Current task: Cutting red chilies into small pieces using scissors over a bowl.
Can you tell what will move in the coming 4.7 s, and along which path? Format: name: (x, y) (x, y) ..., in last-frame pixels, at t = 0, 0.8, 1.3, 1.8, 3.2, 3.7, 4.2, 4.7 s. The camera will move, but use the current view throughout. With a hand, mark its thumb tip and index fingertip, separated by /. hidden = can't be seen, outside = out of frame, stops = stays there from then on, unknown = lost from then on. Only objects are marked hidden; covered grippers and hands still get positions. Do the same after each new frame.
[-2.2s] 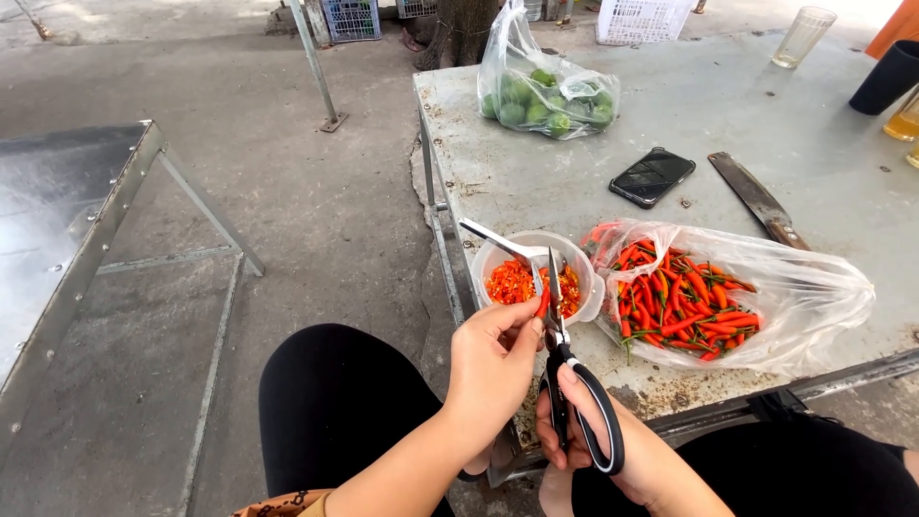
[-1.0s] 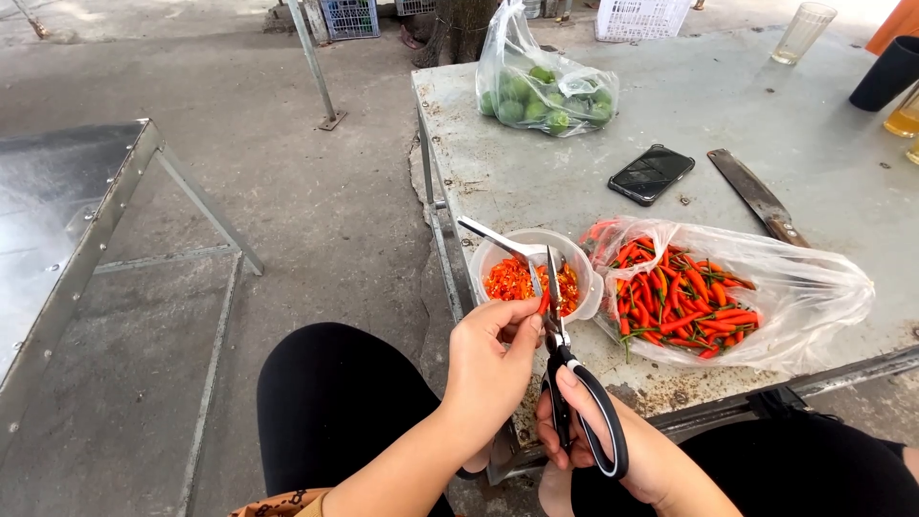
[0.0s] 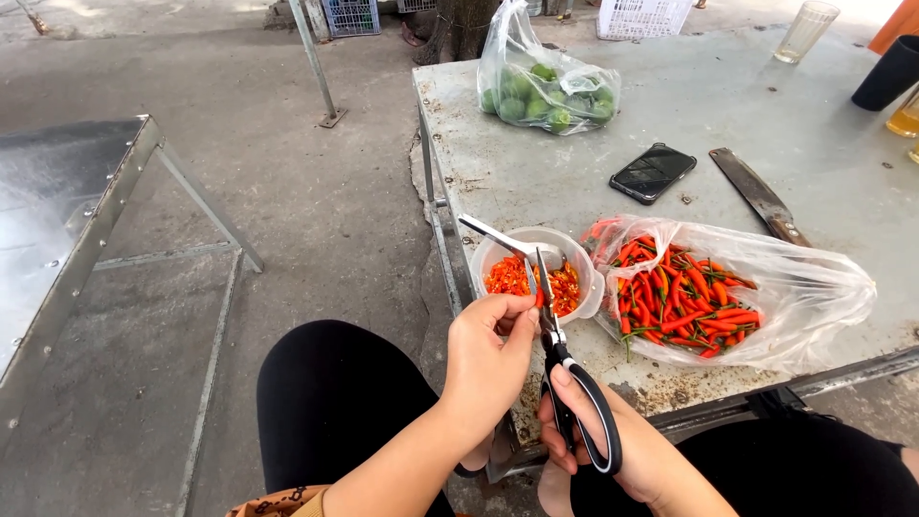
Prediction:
black and white kitchen scissors: (556, 348) (555, 347) (557, 347) (557, 349) (558, 350) (565, 342) (724, 347) (846, 389)
left hand: (532, 312)/(541, 307) (532, 309)/(541, 312) (533, 306)/(540, 309) (534, 304)/(543, 311) (528, 301)/(535, 301) (508, 297)/(516, 291) (174, 435)/(172, 422) (232, 370)/(233, 354)
right hand: (552, 370)/(541, 422) (554, 370)/(540, 422) (562, 367)/(536, 416) (554, 370)/(538, 417) (559, 374)/(544, 421) (569, 366)/(560, 415) (738, 378)/(671, 405) (850, 419)/(761, 421)

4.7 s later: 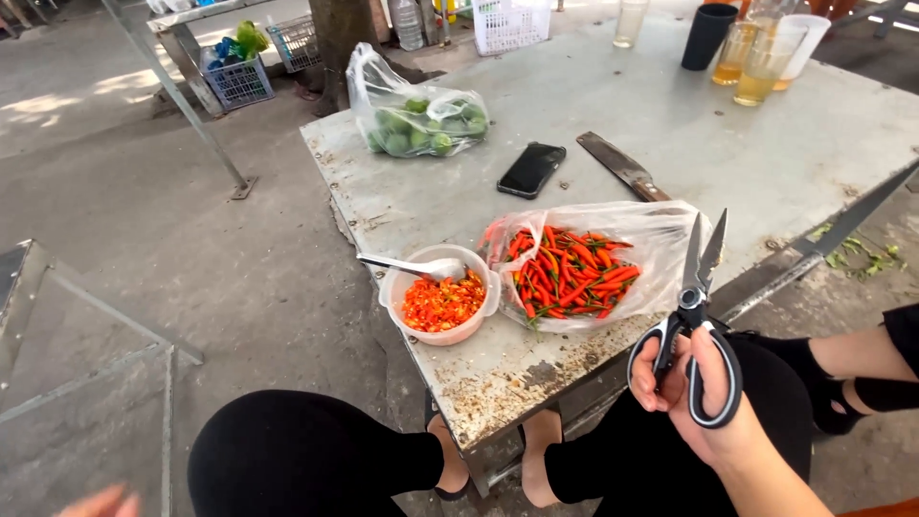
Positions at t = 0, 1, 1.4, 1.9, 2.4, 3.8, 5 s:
black and white kitchen scissors: (691, 309) (588, 327) (467, 322) (465, 330) (467, 335) (466, 339) (462, 342)
red chili pepper: hidden (514, 273) (433, 294) (438, 308) (442, 310) (441, 308) (435, 307)
left hand: (161, 467)/(159, 451) (519, 301)/(515, 269) (437, 319)/(438, 285) (441, 327)/(442, 292) (444, 328)/(443, 293) (444, 325)/(444, 292) (434, 320)/(446, 300)
right hand: (698, 332)/(643, 356) (582, 351)/(573, 383) (466, 343)/(468, 387) (461, 353)/(474, 395) (464, 359)/(476, 400) (467, 356)/(469, 403) (462, 363)/(474, 409)

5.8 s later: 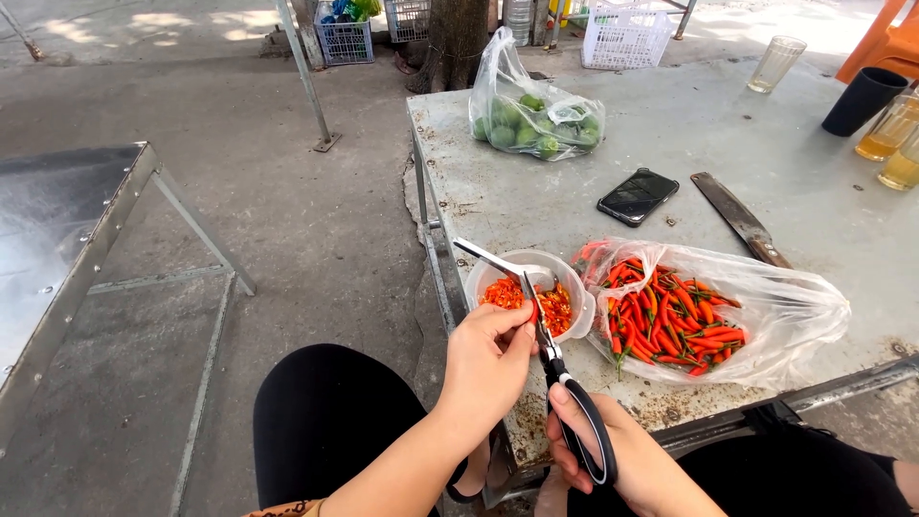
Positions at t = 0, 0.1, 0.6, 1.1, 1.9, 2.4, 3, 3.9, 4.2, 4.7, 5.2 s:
left hand: (529, 325)/(542, 312) (529, 324)/(539, 308) (533, 327)/(546, 324) (528, 324)/(540, 323) (524, 318)/(533, 317) (530, 321)/(540, 328) (524, 314)/(530, 315) (521, 322)/(533, 316) (528, 323)/(533, 323) (523, 323)/(531, 324) (524, 321)/(514, 315)

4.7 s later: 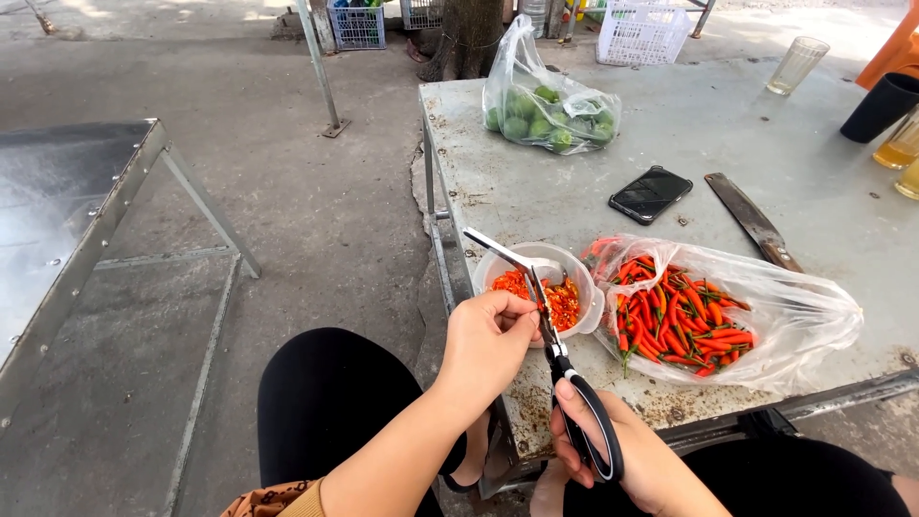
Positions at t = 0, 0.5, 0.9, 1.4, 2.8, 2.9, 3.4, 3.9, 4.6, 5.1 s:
black and white kitchen scissors: (557, 360) (561, 363) (560, 361) (566, 362) (702, 339) (694, 328) (717, 312) (737, 315) (735, 313) (883, 289)
metal spoon: (511, 256) (511, 256) (511, 256) (511, 256) (511, 256) (511, 256) (520, 255) (499, 258) (506, 251) (543, 255)
left hand: (533, 315)/(541, 317) (535, 313)/(525, 307) (530, 310)/(517, 297) (533, 314)/(514, 300) (137, 454)/(127, 421) (164, 417)/(156, 379) (497, 244)/(505, 227) (474, 240)/(474, 251) (479, 239)/(486, 244) (538, 257)/(534, 233)
right hand: (556, 382)/(554, 436) (565, 385)/(551, 434) (561, 386)/(564, 438) (570, 387)/(564, 432) (702, 365)/(657, 401) (696, 357)/(656, 392) (723, 334)/(671, 363) (754, 343)/(694, 369) (753, 342)/(693, 366) (887, 316)/(797, 326)

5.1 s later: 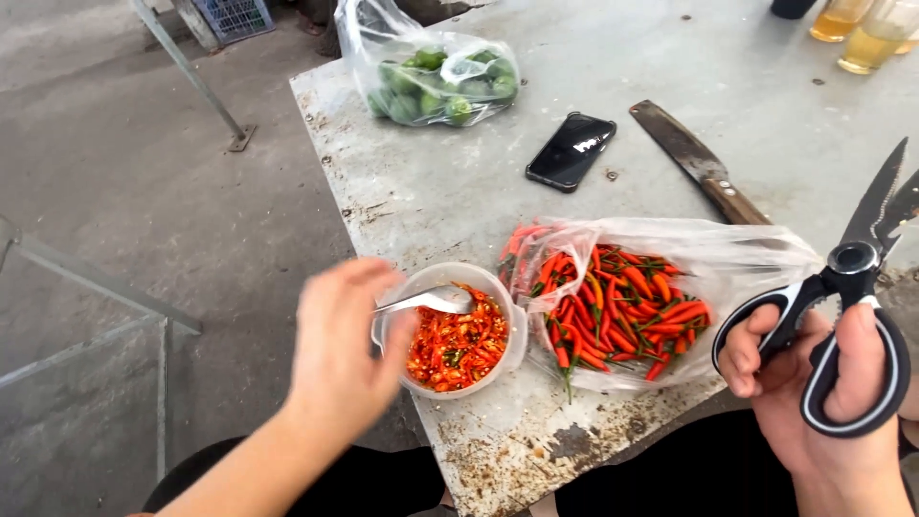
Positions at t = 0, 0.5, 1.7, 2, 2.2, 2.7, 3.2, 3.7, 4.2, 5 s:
black and white kitchen scissors: (847, 270) (716, 301) (727, 297) (756, 289) (765, 286) (801, 280) (803, 282) (800, 283) (781, 292) (622, 348)
left hand: (416, 322)/(408, 287) (556, 353)/(559, 363) (562, 294)/(552, 258) (569, 256)/(586, 266) (626, 293)/(614, 291) (620, 255)/(635, 265) (610, 324)/(628, 332) (650, 294)/(648, 278) (660, 368)/(642, 310) (571, 504)/(549, 466)
right hand: (858, 310)/(750, 329) (699, 342)/(685, 364) (711, 329)/(698, 360) (734, 319)/(715, 360) (739, 316)/(718, 359) (772, 309)/(735, 355) (777, 307)/(735, 349) (775, 308)/(730, 351) (715, 340)/(710, 372) (576, 434)/(580, 425)

